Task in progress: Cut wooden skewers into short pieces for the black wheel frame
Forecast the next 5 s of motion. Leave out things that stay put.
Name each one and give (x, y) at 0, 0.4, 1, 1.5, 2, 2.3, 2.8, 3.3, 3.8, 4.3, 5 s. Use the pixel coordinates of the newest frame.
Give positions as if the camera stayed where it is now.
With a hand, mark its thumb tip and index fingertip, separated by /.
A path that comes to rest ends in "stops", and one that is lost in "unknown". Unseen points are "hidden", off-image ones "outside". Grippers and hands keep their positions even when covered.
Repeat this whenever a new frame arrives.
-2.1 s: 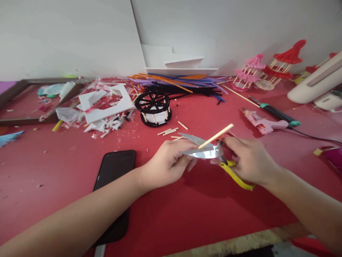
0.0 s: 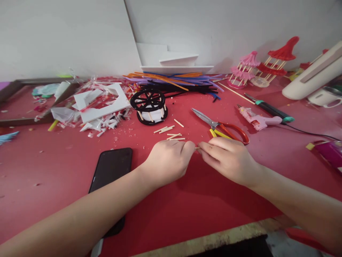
scissors with red and yellow handles: (218, 127) (218, 127) (218, 127) (218, 127) (218, 127) (218, 127) (218, 127) (218, 127) (218, 127) (222, 125) (221, 118)
wooden skewer: (198, 148) (207, 147) (221, 144) hidden hidden hidden hidden hidden (217, 100) (221, 100) (221, 100)
short wooden skewer piece: hidden hidden (157, 118) (159, 119) (161, 120) (161, 120) (165, 121) hidden hidden hidden hidden
left hand: (187, 151)/(186, 155) (181, 139)/(180, 141) (150, 107)/(159, 110) (156, 109)/(164, 112) (160, 109)/(168, 113) (161, 110)/(168, 114) (163, 111)/(171, 115) (178, 128)/(178, 129) (175, 133)/(179, 130) (183, 144)/(181, 126) (186, 142)/(185, 124)
right hand: (204, 152)/(198, 149) (206, 144)/(204, 147) (214, 142)/(201, 127) (218, 136)/(204, 120) (217, 136)/(198, 127) (219, 139)/(197, 131) (216, 141)/(198, 129) (222, 118)/(219, 118) (220, 97)/(215, 99) (215, 126)/(215, 118) (219, 131)/(216, 119)

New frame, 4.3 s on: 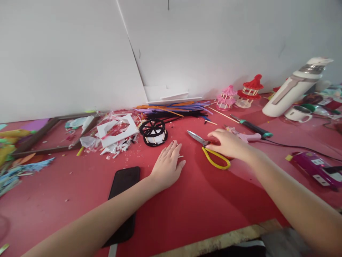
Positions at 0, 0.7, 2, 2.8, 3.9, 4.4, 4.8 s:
scissors with red and yellow handles: (208, 145) (208, 140) (202, 135) stops
black and teal utility knife: (252, 127) (252, 127) (260, 113) (217, 148) (210, 157) (211, 168) (211, 170)
short wooden skewer piece: hidden hidden (172, 142) (180, 154) (180, 156) (189, 163) (190, 164)
left hand: (183, 161)/(180, 146) (185, 159)/(184, 144) (170, 147)/(172, 146) (182, 156)/(179, 157) (178, 152)/(180, 153) (184, 168)/(191, 165) (185, 170)/(191, 169)
right hand: (208, 144)/(208, 137) (213, 148)/(209, 138) (251, 118)/(261, 109) (212, 148)/(215, 146) (199, 159)/(198, 152) (195, 173)/(197, 166) (195, 174)/(196, 167)

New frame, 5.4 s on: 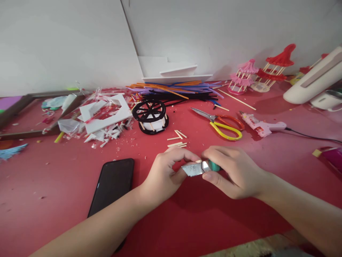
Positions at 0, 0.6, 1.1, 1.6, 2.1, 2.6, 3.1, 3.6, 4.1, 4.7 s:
black and teal utility knife: (223, 167) (223, 168) (225, 171) (230, 149) (221, 165) (221, 160) (221, 168) (222, 169) stops
left hand: (187, 167)/(199, 165) (186, 168)/(198, 164) (192, 166)/(200, 167) (200, 167)/(203, 171) (184, 164)/(197, 164) (196, 162)/(197, 165) (183, 165)/(198, 165) (187, 164)/(200, 167) (187, 165)/(201, 170) (186, 166)/(201, 171)
right hand: (203, 175)/(208, 168) (204, 175)/(208, 167) (205, 178)/(216, 173) (217, 149)/(220, 150) (202, 170)/(208, 167) (204, 161)/(205, 160) (202, 171)/(210, 171) (203, 173)/(211, 173) (203, 175)/(211, 174) unknown

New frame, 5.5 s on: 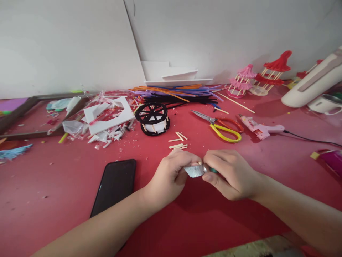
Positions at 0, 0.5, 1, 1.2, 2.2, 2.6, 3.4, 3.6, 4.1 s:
black and teal utility knife: (222, 171) (222, 171) (222, 171) (222, 172) (222, 174) (223, 174) (222, 171) (231, 143) (222, 146)
short wooden skewer piece: (200, 163) (200, 163) hidden hidden (200, 166) (201, 167) (202, 173) (202, 175) (185, 151)
left hand: (188, 167)/(201, 171) (188, 166)/(201, 172) (187, 166)/(202, 172) (187, 167)/(202, 172) (194, 167)/(201, 175) (193, 167)/(200, 175) (182, 165)/(198, 172) (191, 168)/(201, 180) (186, 144)/(188, 147)
right hand: (203, 176)/(213, 175) (203, 175)/(212, 175) (203, 176)/(211, 174) (203, 176)/(212, 175) (204, 180)/(212, 178) (204, 180)/(213, 178) (202, 174)/(213, 175) (213, 140)/(219, 147) (207, 147)/(204, 136)

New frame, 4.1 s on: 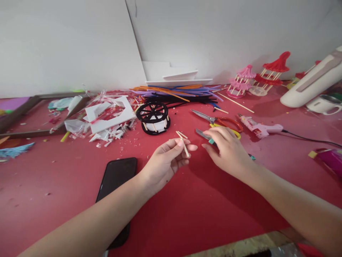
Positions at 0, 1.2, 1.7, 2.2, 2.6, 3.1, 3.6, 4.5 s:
black and teal utility knife: (222, 144) (221, 149) (219, 164) (219, 165) (229, 153) (222, 167) (221, 167) (235, 142)
short wooden skewer piece: (185, 148) (191, 147) (195, 154) (197, 156) (201, 163) (199, 159) (199, 159) (203, 171)
left hand: (187, 142)/(188, 145) (193, 151)/(190, 149) (189, 158)/(194, 156) (192, 160)/(197, 160) (200, 163)/(202, 168) (193, 160)/(200, 163) (192, 162)/(200, 163) (201, 169)/(205, 178)
right hand: (207, 146)/(204, 135) (209, 148)/(213, 146) (204, 167)/(206, 165) (203, 170)/(206, 167) (214, 154)/(214, 155) (206, 171)/(211, 170) (206, 170)/(211, 170) (220, 142)/(224, 148)

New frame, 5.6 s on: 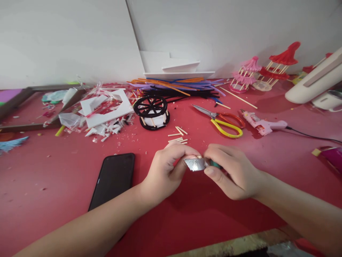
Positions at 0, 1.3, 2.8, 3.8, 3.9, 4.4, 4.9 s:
black and teal utility knife: (223, 166) (224, 136) (222, 140) stops
short wooden skewer piece: (199, 156) (191, 149) (188, 143) (196, 156) stops
short wooden skewer piece: hidden hidden (197, 143) (199, 156) stops
left hand: (193, 156)/(199, 163) (193, 147)/(198, 147) (190, 140)/(189, 141) (202, 153)/(200, 157) (202, 153)/(201, 157) stops
right hand: (206, 170)/(212, 172) (208, 137)/(213, 128) (200, 145)/(203, 144) (200, 168)/(191, 144) stops

